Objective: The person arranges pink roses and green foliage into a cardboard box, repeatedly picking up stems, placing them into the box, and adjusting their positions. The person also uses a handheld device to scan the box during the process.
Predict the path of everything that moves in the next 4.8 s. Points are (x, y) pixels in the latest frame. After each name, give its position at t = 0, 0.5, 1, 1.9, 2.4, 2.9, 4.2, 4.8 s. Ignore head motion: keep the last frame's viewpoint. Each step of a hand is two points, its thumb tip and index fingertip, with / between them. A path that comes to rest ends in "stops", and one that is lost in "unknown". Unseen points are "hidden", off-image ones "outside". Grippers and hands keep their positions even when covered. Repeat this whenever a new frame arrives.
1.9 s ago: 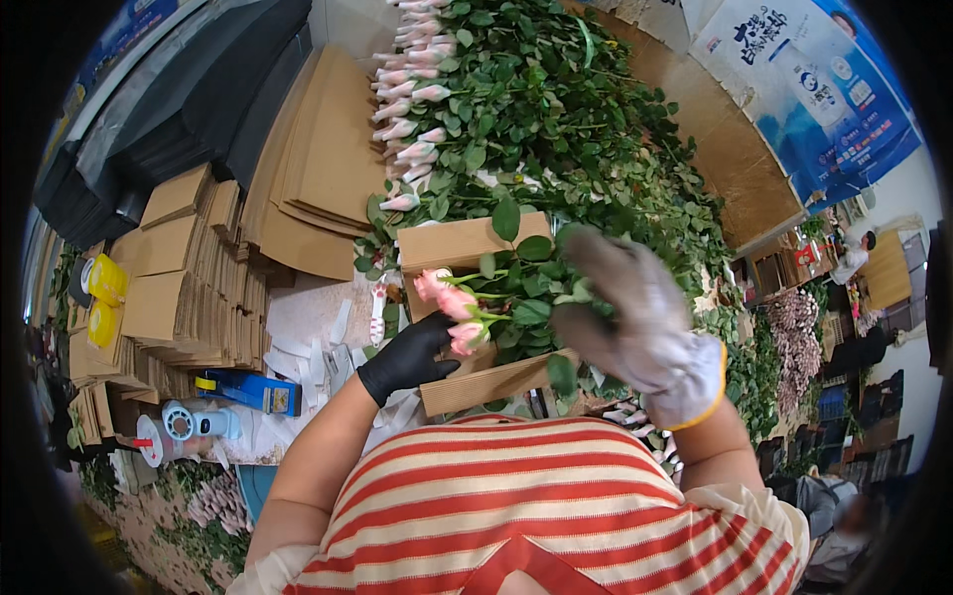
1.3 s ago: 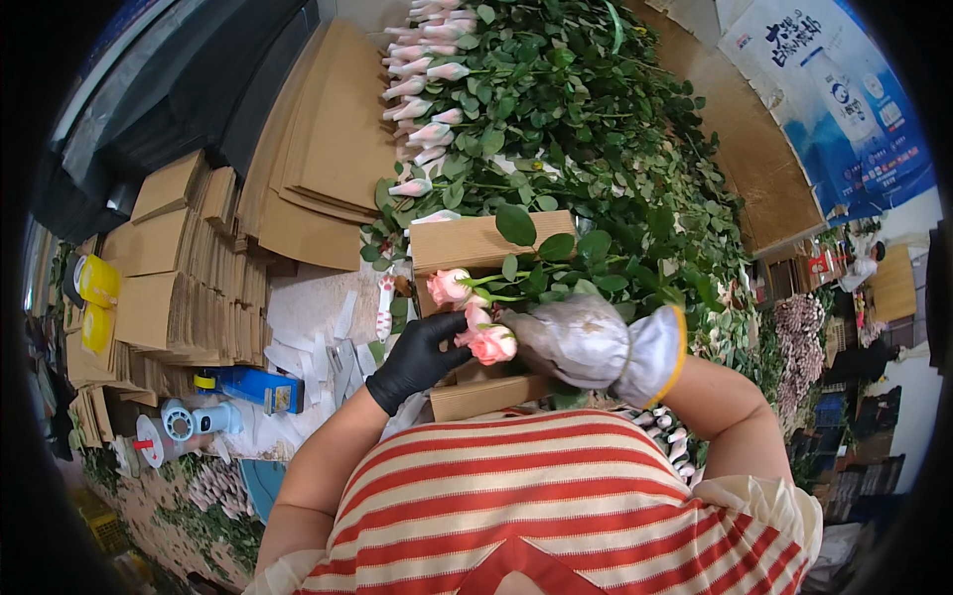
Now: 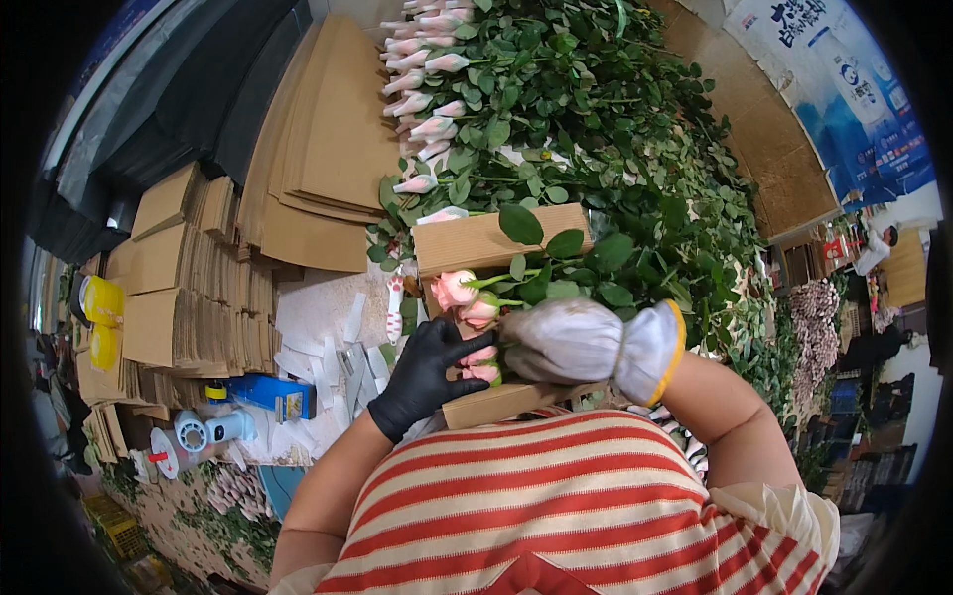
bunch of pink roses: (482, 345) (478, 348) (489, 356) (466, 353) (479, 349) (455, 334) (462, 333) (451, 327)
pink rose with leafy stem: (462, 289) (456, 289) (606, 163) hidden hidden hidden hidden hidden
left hand: (484, 385)/(492, 342) (484, 375)/(489, 339) (484, 360)/(488, 321) (458, 338)/(463, 316) (472, 347)/(477, 327) (467, 360)/(467, 326) (471, 363)/(474, 337) (459, 357)/(460, 333)
right hand: (518, 349)/(515, 334) (511, 308)/(500, 283) (586, 273)/(580, 242) (619, 302)/(624, 278) (648, 228)/(660, 192) (468, 64)/(469, 64) (543, 111)/(541, 108) (527, 103)/(526, 97)

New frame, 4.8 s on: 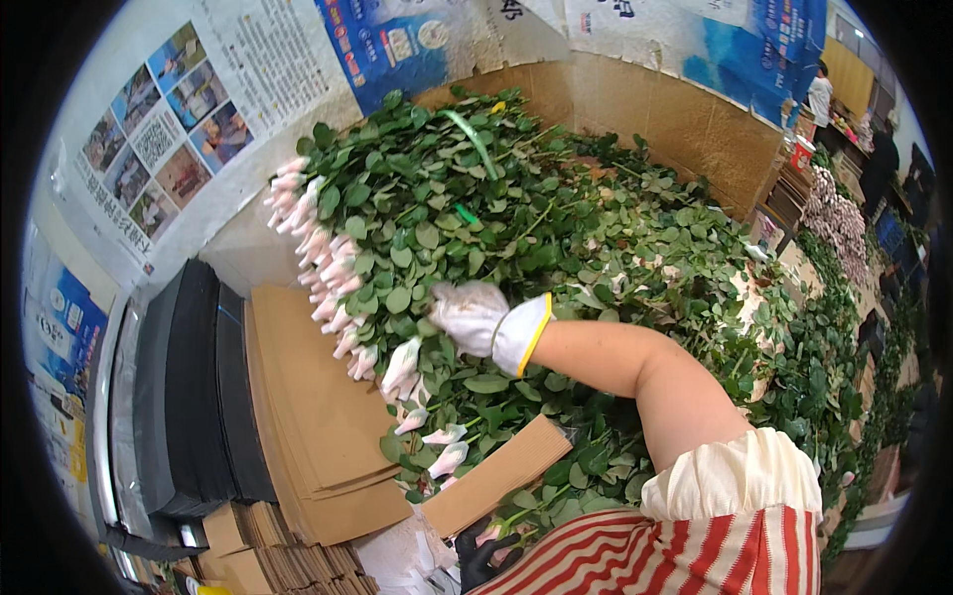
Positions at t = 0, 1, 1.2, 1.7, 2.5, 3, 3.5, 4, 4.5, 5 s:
bunch of pink roses: (499, 535) (533, 535) (524, 537) (508, 543) (529, 527) (533, 536) (532, 529) hidden hidden hidden
pink rose in white net sleeve: (405, 360) (427, 364) (397, 375) (417, 363) hidden hidden hidden hidden hidden hidden
pink rose with long stem: hidden hidden hidden hidden hidden hidden (302, 207) (302, 207) (323, 218) (360, 301)
left hand: (517, 553)/(508, 537) (523, 536)/(500, 512) (530, 543)/(506, 518) (520, 548)/(496, 523) (524, 525)/(503, 505) (527, 531)/(506, 510) (540, 541)/(516, 515) unknown
right hand: (448, 317)/(444, 309) (487, 336)/(482, 329) (431, 344)/(433, 343) (450, 360)/(447, 350) (745, 80)/(669, 60) (467, 415)/(445, 396) (470, 334)/(464, 325) (408, 208)/(387, 186) (388, 186)/(384, 186) (438, 287)/(427, 277)

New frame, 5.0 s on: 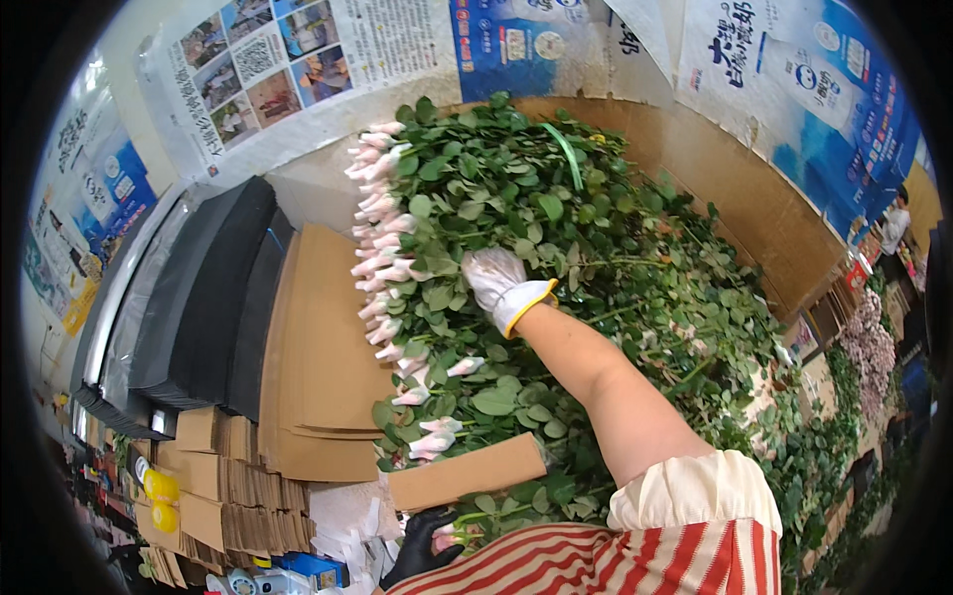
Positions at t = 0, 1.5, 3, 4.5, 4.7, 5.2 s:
pink rose with long stem: (402, 269) (504, 506) (430, 520) (444, 509) stops
right hand: (479, 283)/(471, 270) (533, 494)/(541, 505) (444, 581)/(417, 554) (487, 556)/(496, 555) (471, 518)/(473, 512) (478, 515)/(472, 506)

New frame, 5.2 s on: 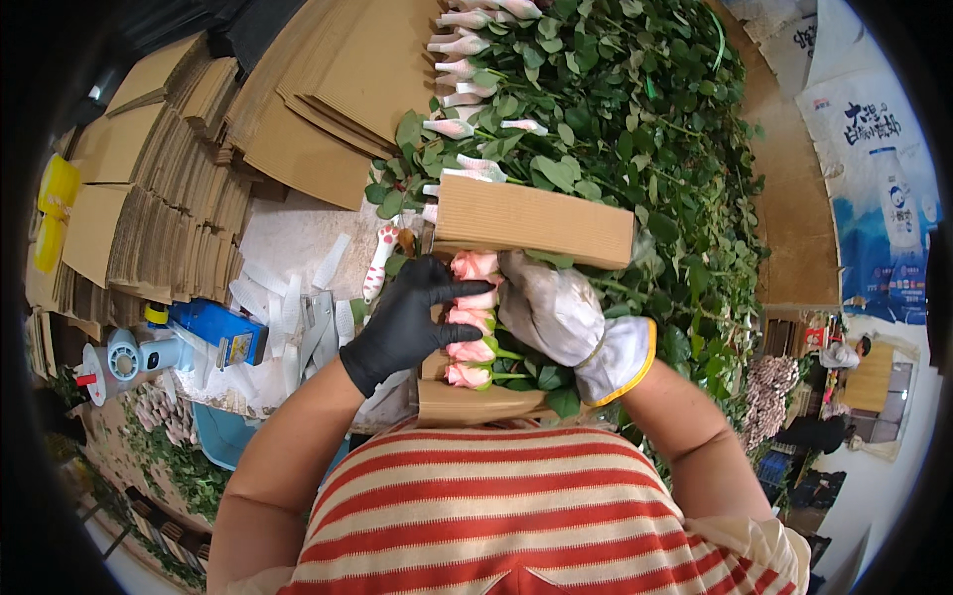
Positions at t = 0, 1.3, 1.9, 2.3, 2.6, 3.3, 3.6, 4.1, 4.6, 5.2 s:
brown corrugated cardboard wrapper box: (529, 245) (529, 245) (529, 245) (529, 245) (529, 245) (533, 253) (509, 298) (516, 298) (513, 307) (545, 312)
bunch of pink roses: (474, 335) (483, 328) (478, 349) (470, 318) (445, 311) hidden hidden hidden hidden hidden
pink rose with long stem: (476, 266) (487, 274) (478, 263) (473, 256) (452, 255) hidden hidden hidden hidden hidden
small cardboard sheet: (97, 232) (83, 239) (472, 338) (561, 348) (495, 314) (494, 318) hidden hidden hidden hidden
left hand: (469, 333)/(489, 285) (490, 304)/(496, 305) (482, 322)/(490, 299) (472, 320)/(475, 279) (452, 314)/(457, 273) (479, 372)/(515, 303) (473, 355)/(524, 290) (435, 324)/(473, 316) (493, 363)/(484, 288) (501, 320)/(508, 290)
right hand: (511, 294)/(509, 279) (119, 218)/(102, 211) (653, 303)/(535, 198) (578, 339)/(551, 302) (509, 319)/(511, 326) (561, 242)/(557, 195) (508, 320)/(509, 310) (486, 385)/(488, 370) (492, 310)/(508, 286) (481, 364)/(481, 278)

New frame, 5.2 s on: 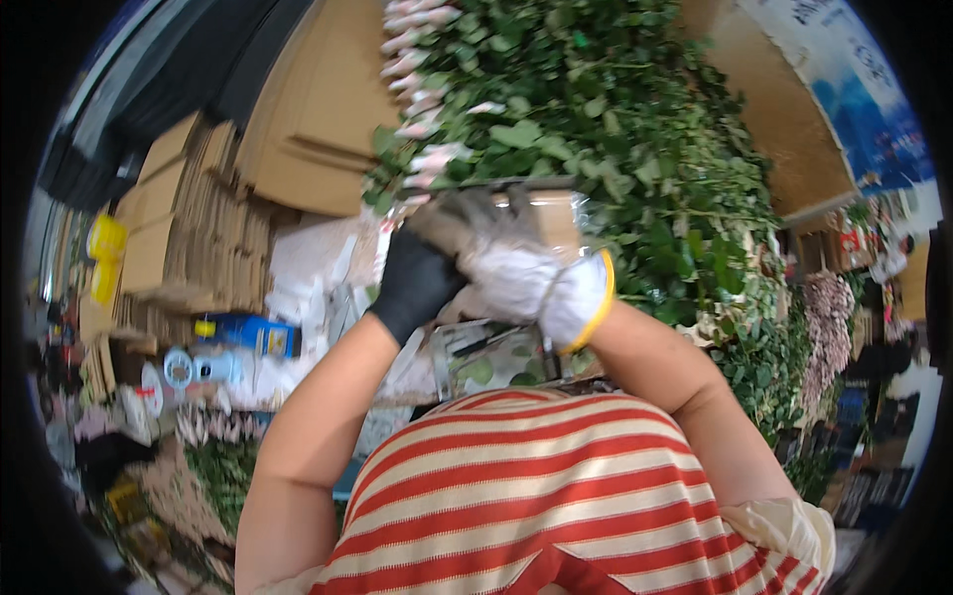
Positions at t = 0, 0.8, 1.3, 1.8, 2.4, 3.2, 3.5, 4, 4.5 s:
brown corrugated cardboard wrapper box: (514, 250) (462, 251) (458, 243) (454, 256) (454, 265) (466, 264) (466, 261) (500, 255) (495, 257)
gray handheld stapler: hidden (322, 450) (386, 309) (383, 317) (402, 357) (392, 246) (395, 250) (443, 229) (632, 228)
heap of white net sleeves: (316, 335) (316, 335) (316, 335) (316, 335) (316, 335) (316, 335) (316, 335) (316, 335) (324, 369)
left hand: (475, 266)/(473, 237) (320, 446)/(329, 434) (361, 355)/(390, 275) (365, 358)/(364, 300) (386, 370)/(389, 326) (380, 251)/(385, 225) (376, 251)/(382, 234) (483, 244)/(481, 225) (503, 267)/(523, 218)
right hand: (457, 301)/(426, 221) (448, 267)/(434, 229) (450, 268)/(434, 232) (446, 258)/(431, 230) (461, 246)/(443, 222) (457, 265)/(437, 230) (448, 265)/(429, 234) (597, 149)/(566, 124) (671, 257)/(633, 198)

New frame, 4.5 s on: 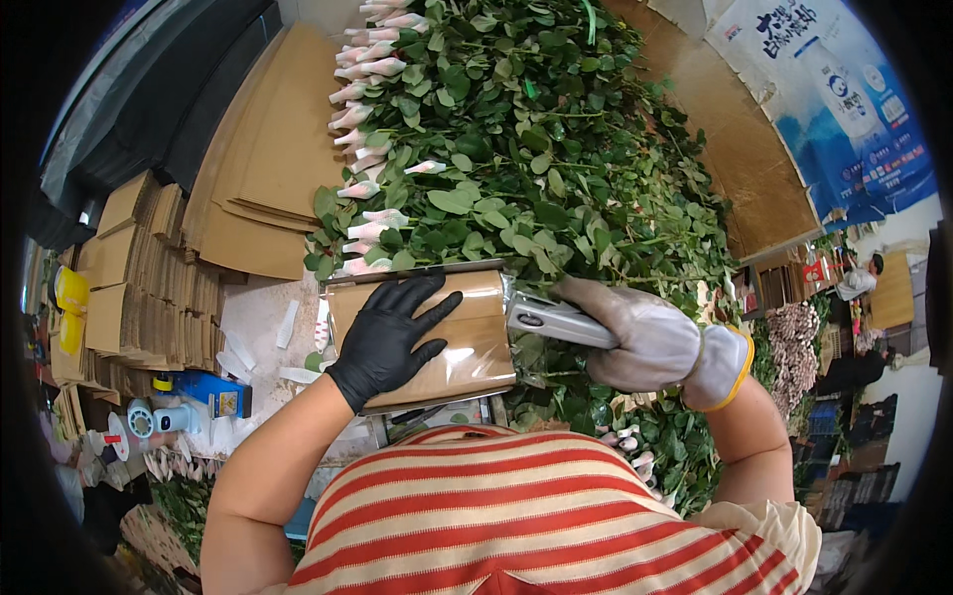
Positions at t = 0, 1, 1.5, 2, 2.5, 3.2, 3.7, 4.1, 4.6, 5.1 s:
gray handheld stapler: (563, 321) (424, 458) (300, 409) (300, 409) (300, 409) (300, 409) (300, 409) (300, 409) (300, 409) hidden
heap of white net sleeves: (293, 419) (288, 434) (312, 468) (312, 468) (312, 468) (312, 468) (312, 468) (312, 468) (312, 468) hidden
left hand: (439, 343)/(458, 297) (303, 455)/(292, 430) (260, 420)/(217, 413) (248, 483)/(229, 471) (270, 436)/(272, 419) (453, 267)/(452, 262) (431, 220)/(434, 222) (307, 460)/(311, 455) (254, 406)/(259, 390) (333, 328)/(334, 290)
right hand: (606, 345)/(569, 285) (468, 475)/(453, 426) (344, 441)/(357, 427) (204, 408)/(224, 389) (355, 452)/(370, 456) (498, 394)/(502, 390) (491, 398)/(496, 398) (327, 448)/(325, 441) (266, 424)/(280, 442) (388, 387)/(411, 409)

